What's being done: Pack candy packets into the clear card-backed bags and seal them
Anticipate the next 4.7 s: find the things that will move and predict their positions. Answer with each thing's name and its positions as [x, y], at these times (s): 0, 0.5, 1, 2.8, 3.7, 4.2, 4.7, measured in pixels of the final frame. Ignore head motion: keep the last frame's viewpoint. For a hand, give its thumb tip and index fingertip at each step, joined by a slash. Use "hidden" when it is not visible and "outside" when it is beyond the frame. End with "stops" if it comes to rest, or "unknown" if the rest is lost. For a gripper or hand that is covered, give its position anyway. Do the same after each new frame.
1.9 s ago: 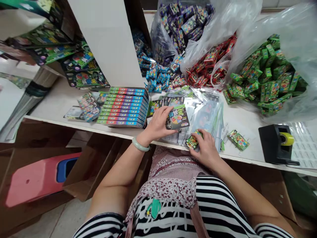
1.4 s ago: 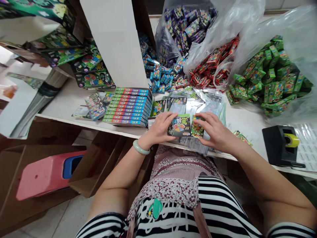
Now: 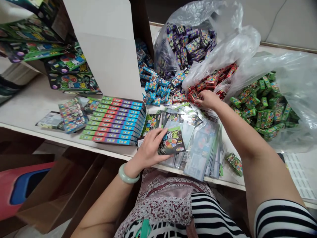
black printed card-backed bag: [171, 141] [170, 140] [171, 141] [166, 138] [163, 137] [168, 137] [170, 140]
red candy packet: [198, 98] [206, 90] [199, 136] hidden hidden hidden hidden
purple candy packet: hidden hidden hidden hidden [179, 86] [199, 127] [200, 136]
left hand: [171, 153]/[168, 128] [170, 152]/[167, 127] [170, 155]/[167, 129] [169, 155]/[160, 125] [167, 154]/[158, 124] [170, 151]/[163, 126] [172, 154]/[167, 128]
right hand: [195, 101]/[197, 98] [204, 93]/[203, 93] [199, 145]/[198, 131] unknown

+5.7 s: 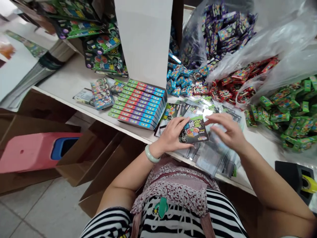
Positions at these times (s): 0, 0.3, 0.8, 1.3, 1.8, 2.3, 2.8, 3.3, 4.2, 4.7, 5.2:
black printed card-backed bag: [194, 130] [190, 130] [186, 129] [192, 131] [200, 135] [192, 166] [190, 174] [189, 174] [187, 149] [191, 149] [189, 156]
blue candy packet: hidden [187, 85] [198, 86] [225, 127] [212, 127] hidden hidden hidden hidden hidden hidden
left hand: [193, 147]/[191, 118] [189, 145]/[184, 114] [186, 144]/[182, 113] [190, 146]/[191, 119] [199, 152]/[197, 124] [192, 150]/[184, 133] [188, 152]/[186, 150] [192, 153]/[187, 150] [181, 131]/[179, 128] [196, 130]/[194, 126] [246, 149]/[245, 146]
right hand: [209, 123]/[203, 115] [187, 89]/[193, 80] [199, 85]/[201, 81] [229, 124]/[232, 115] [214, 137]/[213, 127] [208, 153]/[219, 140] [208, 156]/[202, 153] [200, 156]/[202, 153] [230, 157]/[226, 148] [262, 170]/[264, 165] [267, 171]/[268, 164]

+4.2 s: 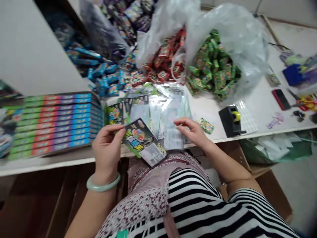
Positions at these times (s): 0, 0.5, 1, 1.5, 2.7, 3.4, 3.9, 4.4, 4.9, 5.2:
black printed card-backed bag: [144, 142] [153, 139] [155, 147] stops
white sticker sheet: [204, 123] [204, 123] [205, 121] [214, 109] [192, 110] [190, 111] [190, 115] [191, 115] [190, 115] [187, 113]
left hand: [125, 129]/[122, 127] [145, 120]/[143, 118] [197, 115]/[196, 113] [202, 100]/[203, 98] [189, 99]/[183, 98] [190, 102]/[185, 103] [187, 103]/[182, 104] [186, 102]/[181, 103] [185, 103]/[180, 102] [184, 102]/[179, 100]
right hand: [178, 127]/[174, 122] [213, 124]/[213, 120] [216, 123]/[215, 118] [230, 111]/[225, 109] [209, 105]/[210, 106] [201, 107]/[203, 110] [201, 107]/[204, 112] [201, 108]/[204, 112] [211, 113]/[211, 102] [207, 129]/[206, 123]

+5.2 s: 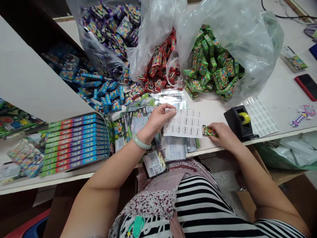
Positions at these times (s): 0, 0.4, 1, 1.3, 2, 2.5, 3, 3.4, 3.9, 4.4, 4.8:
black printed card-backed bag: [153, 159] [153, 159] [153, 159] [153, 159] [153, 159] [147, 154] [140, 166] [140, 169] [142, 168] [97, 169] [123, 152]
white sticker sheet: [184, 123] [209, 125] [210, 122] [209, 122] [207, 124] stops
left hand: [178, 113]/[174, 110] [205, 117]/[205, 115] [200, 132]/[202, 132] [200, 131]/[202, 132] [200, 130]/[202, 132] [138, 133]/[137, 126] [138, 148]/[136, 143] [131, 151]/[134, 148] [139, 148]/[134, 147] [75, 160]/[79, 156] [146, 181]/[150, 181]
right hand: [211, 135]/[209, 128] [214, 136]/[212, 129] [223, 118]/[220, 114] [224, 117]/[224, 117] [233, 118]/[234, 119] [162, 139]/[167, 137] [135, 144]/[140, 143] [133, 147]/[137, 145] [136, 146]/[137, 142] [136, 146]/[140, 143] [111, 149]/[119, 143]

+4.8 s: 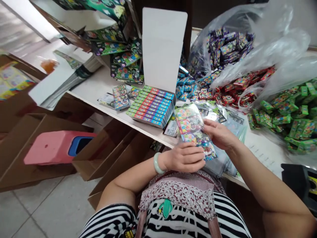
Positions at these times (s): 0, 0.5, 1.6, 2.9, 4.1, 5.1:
black printed card-backed bag: [195, 132] [175, 90] hidden hidden hidden hidden
bunch of black and green card-backed bags: hidden hidden hidden [178, 119] [189, 121] hidden
left hand: [197, 165]/[201, 168] [150, 110]/[153, 104] [140, 96]/[142, 93] [188, 139]/[190, 129] [197, 158]/[204, 154] [200, 158]/[205, 148]
right hand: [200, 125]/[195, 124] [179, 93]/[181, 78] [147, 101]/[146, 97] [180, 115]/[181, 107] [187, 123]/[179, 117] unknown

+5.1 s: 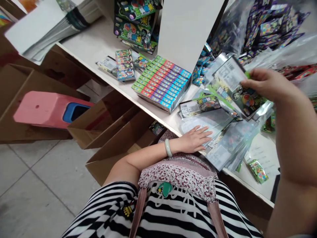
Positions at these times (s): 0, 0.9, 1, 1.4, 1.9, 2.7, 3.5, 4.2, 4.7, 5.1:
bunch of black and green card-backed bags: hidden [240, 87] [262, 90] [260, 148] [263, 156] [230, 123] stops
stack of clear-fronted bags: [232, 144] [232, 144] [232, 144] [232, 144] [232, 144] [232, 144] [238, 141] [242, 139] [275, 145] outside
small bunch of clear-fronted bags: [206, 127] [206, 127] [201, 117] [200, 115] [199, 114] [192, 109] stops
left hand: [205, 150]/[211, 141] [208, 147]/[214, 136] [208, 141]/[214, 128] [208, 136]/[205, 116] [205, 128]/[204, 107] [193, 129]/[194, 120] [214, 145]/[221, 138] [210, 145]/[223, 137] stops

